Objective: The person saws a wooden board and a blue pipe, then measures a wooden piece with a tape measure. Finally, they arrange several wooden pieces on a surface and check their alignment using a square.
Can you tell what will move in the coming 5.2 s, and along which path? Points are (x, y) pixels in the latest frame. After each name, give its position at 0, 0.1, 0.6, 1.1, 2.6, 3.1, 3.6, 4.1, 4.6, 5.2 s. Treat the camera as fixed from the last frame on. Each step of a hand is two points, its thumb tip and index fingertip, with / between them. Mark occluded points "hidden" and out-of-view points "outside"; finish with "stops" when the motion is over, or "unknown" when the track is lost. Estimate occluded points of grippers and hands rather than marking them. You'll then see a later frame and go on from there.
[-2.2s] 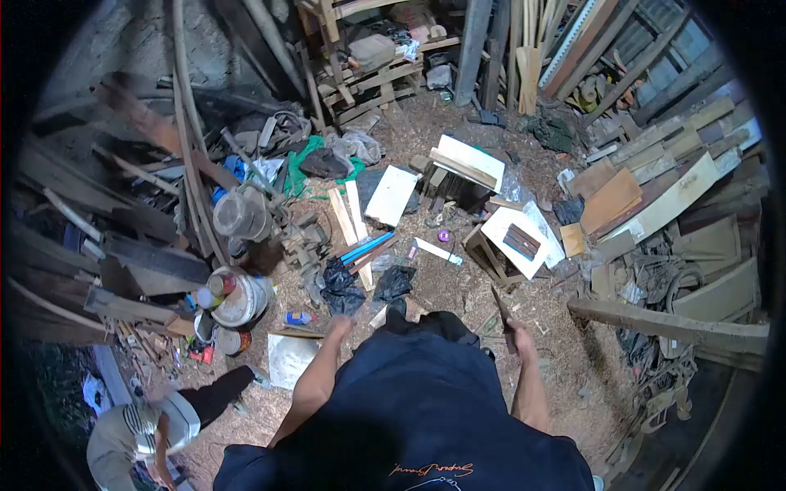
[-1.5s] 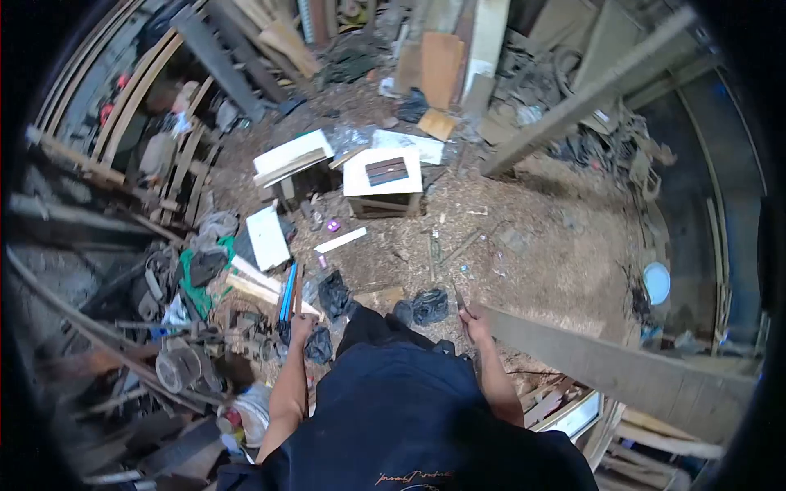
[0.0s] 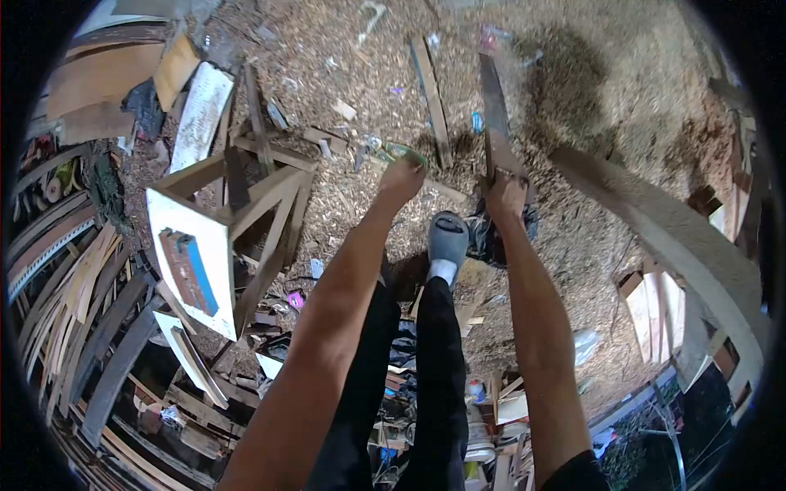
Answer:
hand saw: (495, 113) (492, 123) (483, 126) (484, 116) hidden hidden (488, 147) stops
long light wooden strip: (431, 101) (431, 101) (429, 97) outside (239, 296) (235, 289) (234, 291) stops
left hand: (427, 168)/(414, 161) (446, 160)/(425, 151) (448, 146)/(427, 151) outside (250, 356)/(254, 354) (237, 348)/(242, 345) (236, 351)/(240, 348) (247, 357)/(248, 351) (351, 350)/(355, 347) (292, 301)/(303, 298)
right hand: (477, 179)/(495, 178) (476, 180)/(490, 180) (490, 182)/(492, 174) (569, 446)/(569, 324) (197, 253)/(202, 234) (203, 244)/(204, 226) (202, 243)/(203, 226) (190, 259)/(193, 241) (357, 277)/(357, 271) (298, 303)/(292, 296)

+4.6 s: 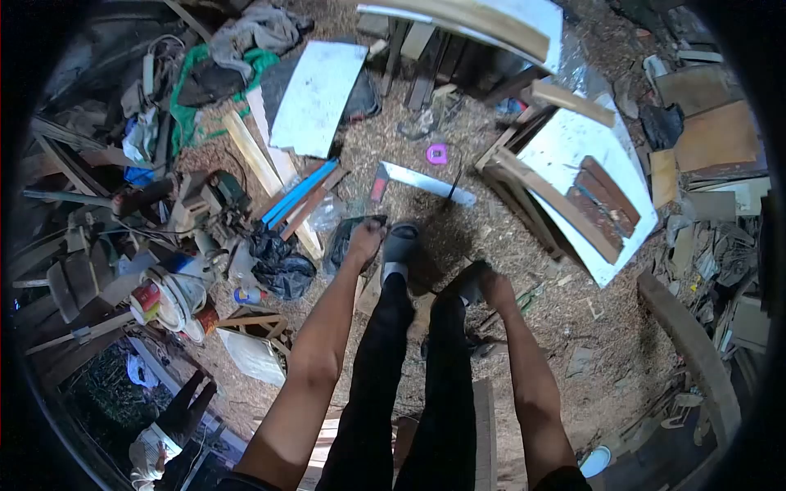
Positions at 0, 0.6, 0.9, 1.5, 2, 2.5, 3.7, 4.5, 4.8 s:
pink and turquoise tape measure: (437, 153) (436, 157) (423, 233) hidden hidden hidden (555, 225) (548, 194) (555, 203)
left hand: (384, 231)/(378, 228) (440, 154)/(431, 160) (412, 211)/(418, 206) unknown
right hand: (479, 280)/(481, 276) (433, 158)/(438, 147) (421, 222)/(425, 207) unknown

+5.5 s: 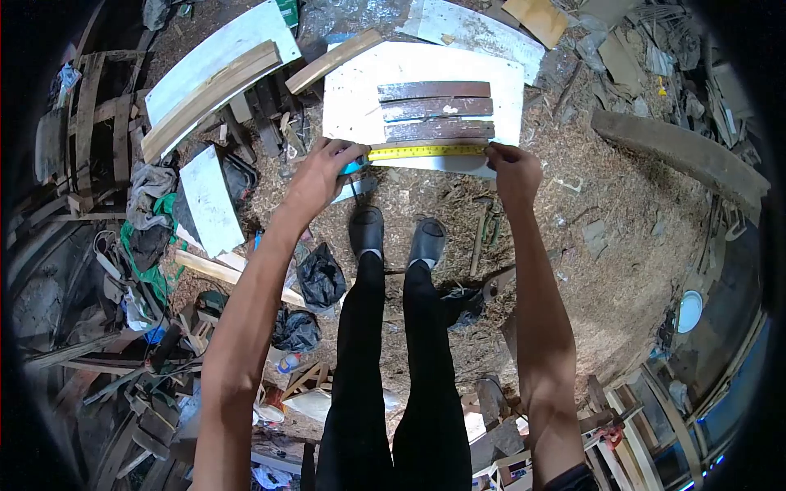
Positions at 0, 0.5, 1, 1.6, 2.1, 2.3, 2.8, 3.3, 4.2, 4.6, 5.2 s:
pink and turquoise tape measure: (354, 163) (376, 158) (366, 154) (361, 156) (363, 157) (370, 157) (384, 233) (325, 281) (323, 244) stops
metal try square with red handle: (346, 191) (346, 191) (346, 191) (346, 191) (346, 191) (346, 191) (346, 191) (346, 191) (346, 191) (322, 197) (289, 267)
black pen: (354, 193) (354, 193) (354, 193) (354, 193) (354, 193) (354, 193) (354, 193) (354, 193) (354, 193) (349, 181) (349, 255)
left hand: (347, 173)/(364, 147) (361, 169)/(383, 145) (358, 167)/(372, 142) (353, 163)/(369, 145) (351, 164)/(368, 143) (360, 166)/(375, 139) (370, 250)/(379, 227) (327, 287)/(310, 272) (322, 249)/(318, 243) (308, 220)/(290, 217) (253, 297)/(248, 286)
right hand: (491, 151)/(492, 146) (502, 146)/(504, 143) (503, 147)/(504, 146) (501, 148)/(503, 147) (504, 147)/(504, 141) (506, 151)/(509, 144) (417, 227)/(421, 221) (349, 278)/(337, 263) (338, 245)/(325, 236) (347, 190)/(349, 172) (331, 260)/(342, 248)

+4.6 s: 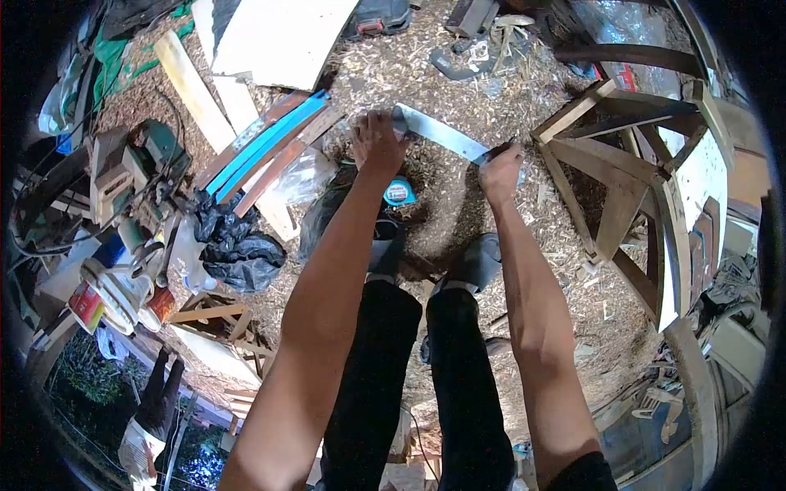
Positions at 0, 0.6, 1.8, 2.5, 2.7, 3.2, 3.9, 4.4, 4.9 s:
long light wooden strip: (674, 245) (674, 245) (674, 245) (674, 245) (674, 245) (674, 245) (671, 262) (673, 262) (663, 256)
metal try square with red handle: (430, 128) (438, 275) hidden (730, 333) (681, 268) (689, 230) (683, 234) (674, 210) (680, 227)
black pen: (496, 151) (556, 315) hidden hidden hidden hidden hidden hidden hidden
left hand: (408, 142)/(386, 115) (363, 303)/(359, 250) unknown
right hand: (491, 160)/(513, 145) (559, 319)/(567, 302) unknown

